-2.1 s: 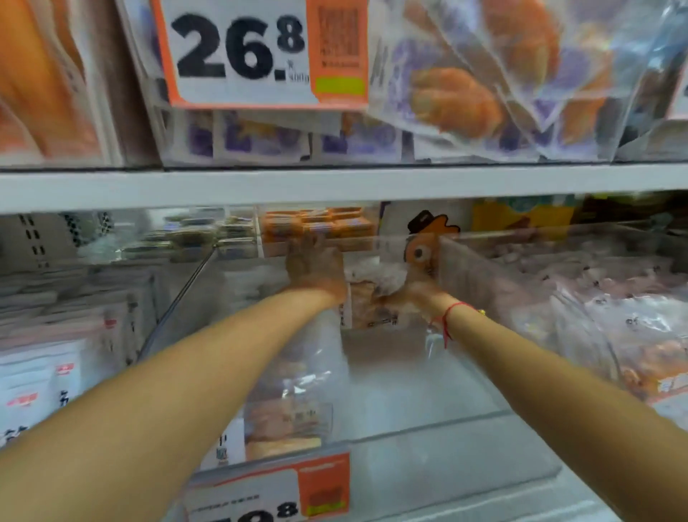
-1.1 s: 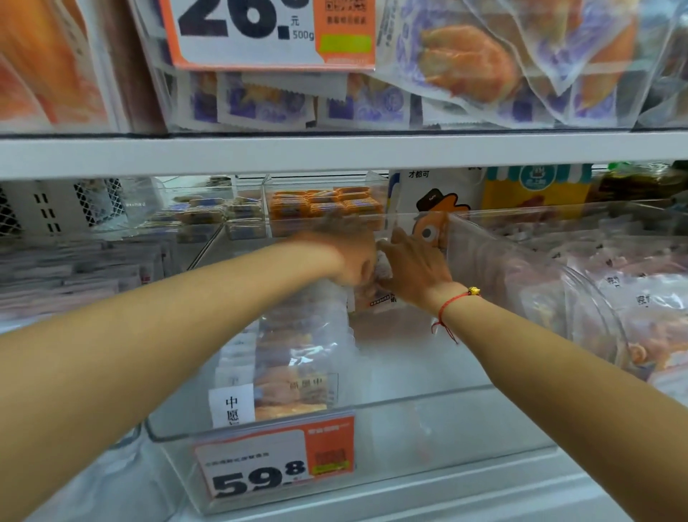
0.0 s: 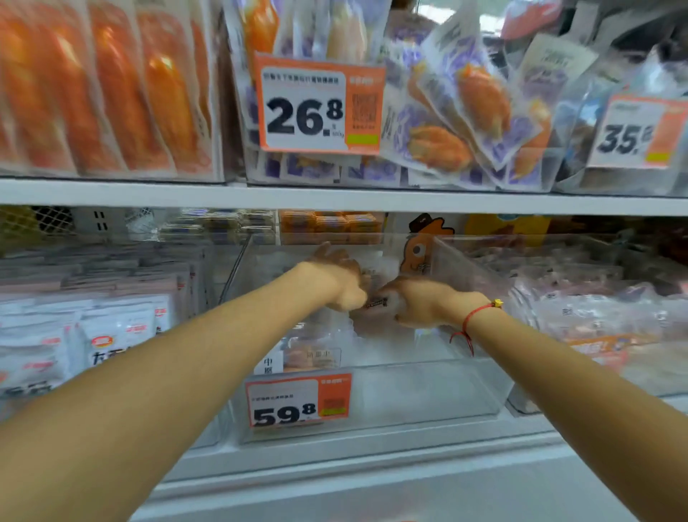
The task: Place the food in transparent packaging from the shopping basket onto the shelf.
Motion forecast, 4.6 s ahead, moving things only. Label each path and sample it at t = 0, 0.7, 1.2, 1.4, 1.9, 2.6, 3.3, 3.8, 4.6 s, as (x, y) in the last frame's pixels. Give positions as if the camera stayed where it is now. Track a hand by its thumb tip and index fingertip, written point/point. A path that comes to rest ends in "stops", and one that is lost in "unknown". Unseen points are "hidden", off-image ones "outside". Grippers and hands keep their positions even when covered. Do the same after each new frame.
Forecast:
clear snack packet: (376, 301) (357, 332) hidden hidden hidden hidden hidden hidden hidden
left hand: (364, 289)/(355, 282) outside/(257, 505) outside outside outside outside outside outside outside
right hand: (393, 319)/(369, 293) outside outside outside outside outside outside outside outside

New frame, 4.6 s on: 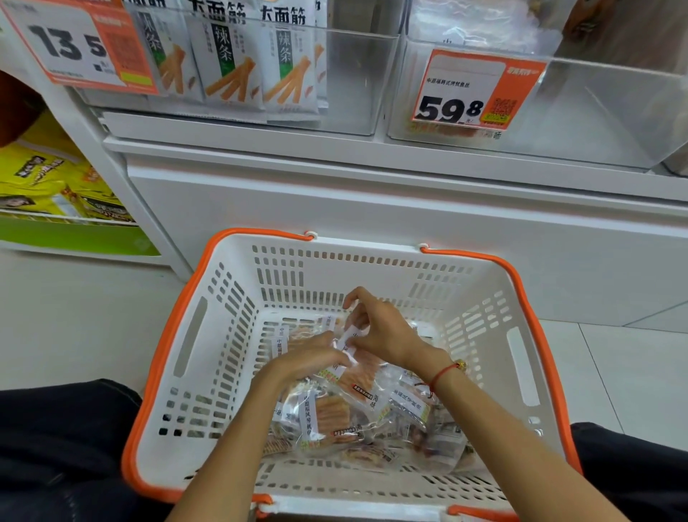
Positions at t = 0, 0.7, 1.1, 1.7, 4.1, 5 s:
clear snack packet: (358, 377) (276, 326) (294, 319) hidden hidden hidden
clear snack packet: (328, 418) (328, 418) (353, 355) (335, 324) (553, 35) (540, 41)
left hand: (353, 354)/(343, 330) (261, 323)/(258, 318) (287, 314)/(279, 308) (326, 308)/(308, 305) (540, 5)/outside (528, 11)/(545, 10)
right hand: (349, 343)/(346, 309) (349, 420)/(343, 384) (369, 326)/(364, 329) (355, 304)/(357, 295) (568, 3)/(576, 59) (543, 49)/outside

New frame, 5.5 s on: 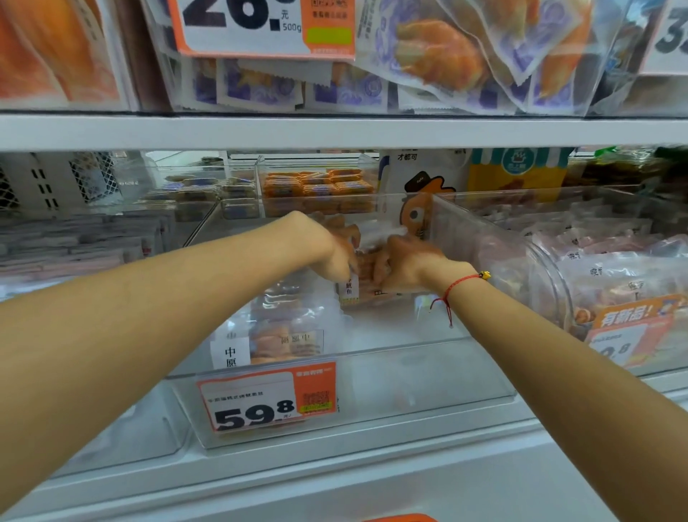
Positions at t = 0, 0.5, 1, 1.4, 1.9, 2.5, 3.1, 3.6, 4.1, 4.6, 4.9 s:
left hand: (345, 267)/(360, 263) (353, 268)/(351, 267) (313, 316)/(329, 320) outside outside outside outside outside outside outside outside
right hand: (376, 273)/(380, 276) (399, 309)/(380, 287) (384, 374)/(361, 376) outside outside outside outside outside outside outside outside

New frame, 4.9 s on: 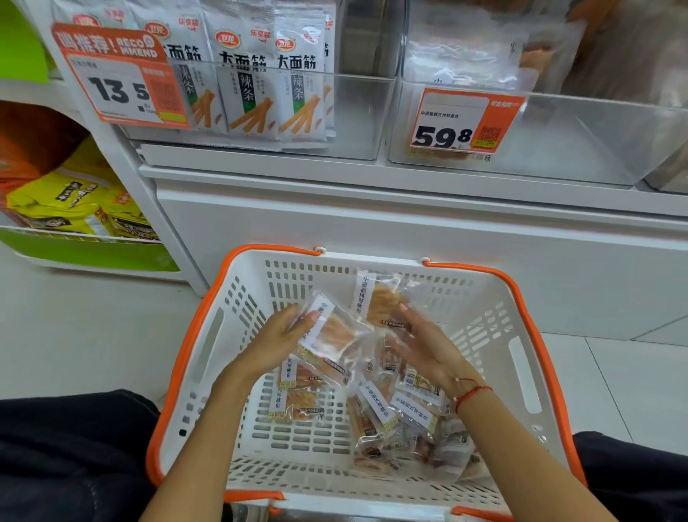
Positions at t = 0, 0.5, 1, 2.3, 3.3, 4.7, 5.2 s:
clear snack packet: (382, 300) (332, 333) (290, 331) (291, 337) hidden hidden hidden
clear snack packet: (352, 348) (352, 348) (352, 348) (355, 339) (343, 319) outside (546, 83)
left hand: (322, 314)/(325, 309) (309, 311)/(305, 312) (280, 320)/(255, 326) (279, 328)/(272, 329) (337, 313)/(312, 302) (612, 1)/outside (521, 56)/(517, 27)
right hand: (394, 309)/(383, 304) (354, 333)/(347, 328) (370, 375)/(372, 366) (360, 334)/(368, 334) (351, 302)/(372, 305) outside (566, 88)/(612, 42)

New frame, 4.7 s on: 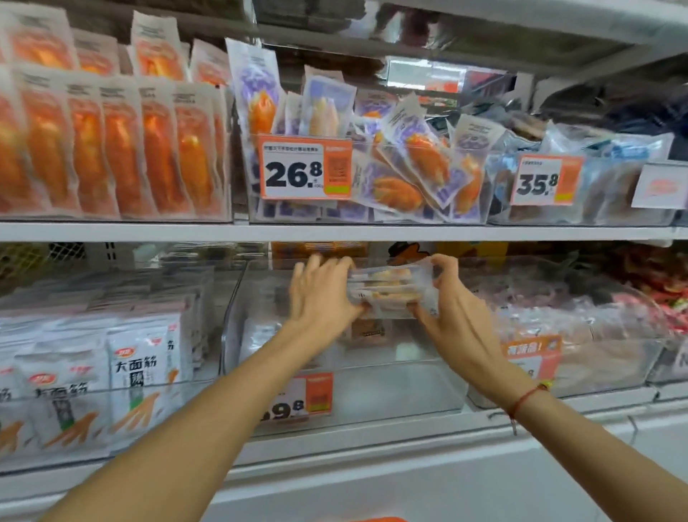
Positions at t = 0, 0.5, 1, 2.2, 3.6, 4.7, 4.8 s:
clear snack packet: (391, 288) (374, 324) (364, 326) stops
left hand: (372, 298)/(353, 272) (345, 314)/(340, 293) (338, 311)/(339, 287) (347, 324)/(343, 309) outside outside outside
right hand: (409, 298)/(426, 262) (389, 327)/(409, 292) (375, 325)/(366, 283) (369, 344)/(360, 343) outside outside outside

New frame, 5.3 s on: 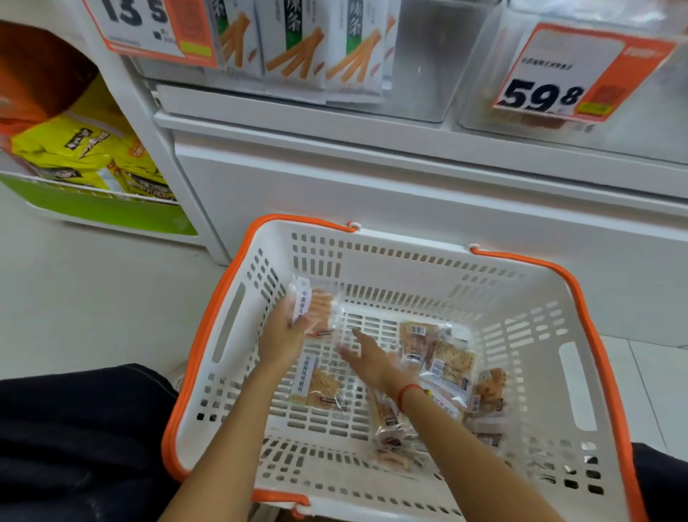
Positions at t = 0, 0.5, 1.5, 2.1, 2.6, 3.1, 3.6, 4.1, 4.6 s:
clear snack packet: (315, 307) (308, 307) (377, 277) hidden hidden hidden hidden hidden hidden
clear snack packet: (317, 385) (317, 385) (458, 294) (684, 144) outside outside outside outside outside
left hand: (310, 313)/(293, 287) (301, 306)/(283, 284) (388, 281)/(355, 260) (541, 116)/(588, 131) outside outside (672, 26)/outside (644, 8)/outside outside
right hand: (337, 348)/(351, 330) (336, 393)/(340, 348) (465, 278)/(455, 260) (679, 103)/(645, 137) outside outside outside (679, 59)/outside outside

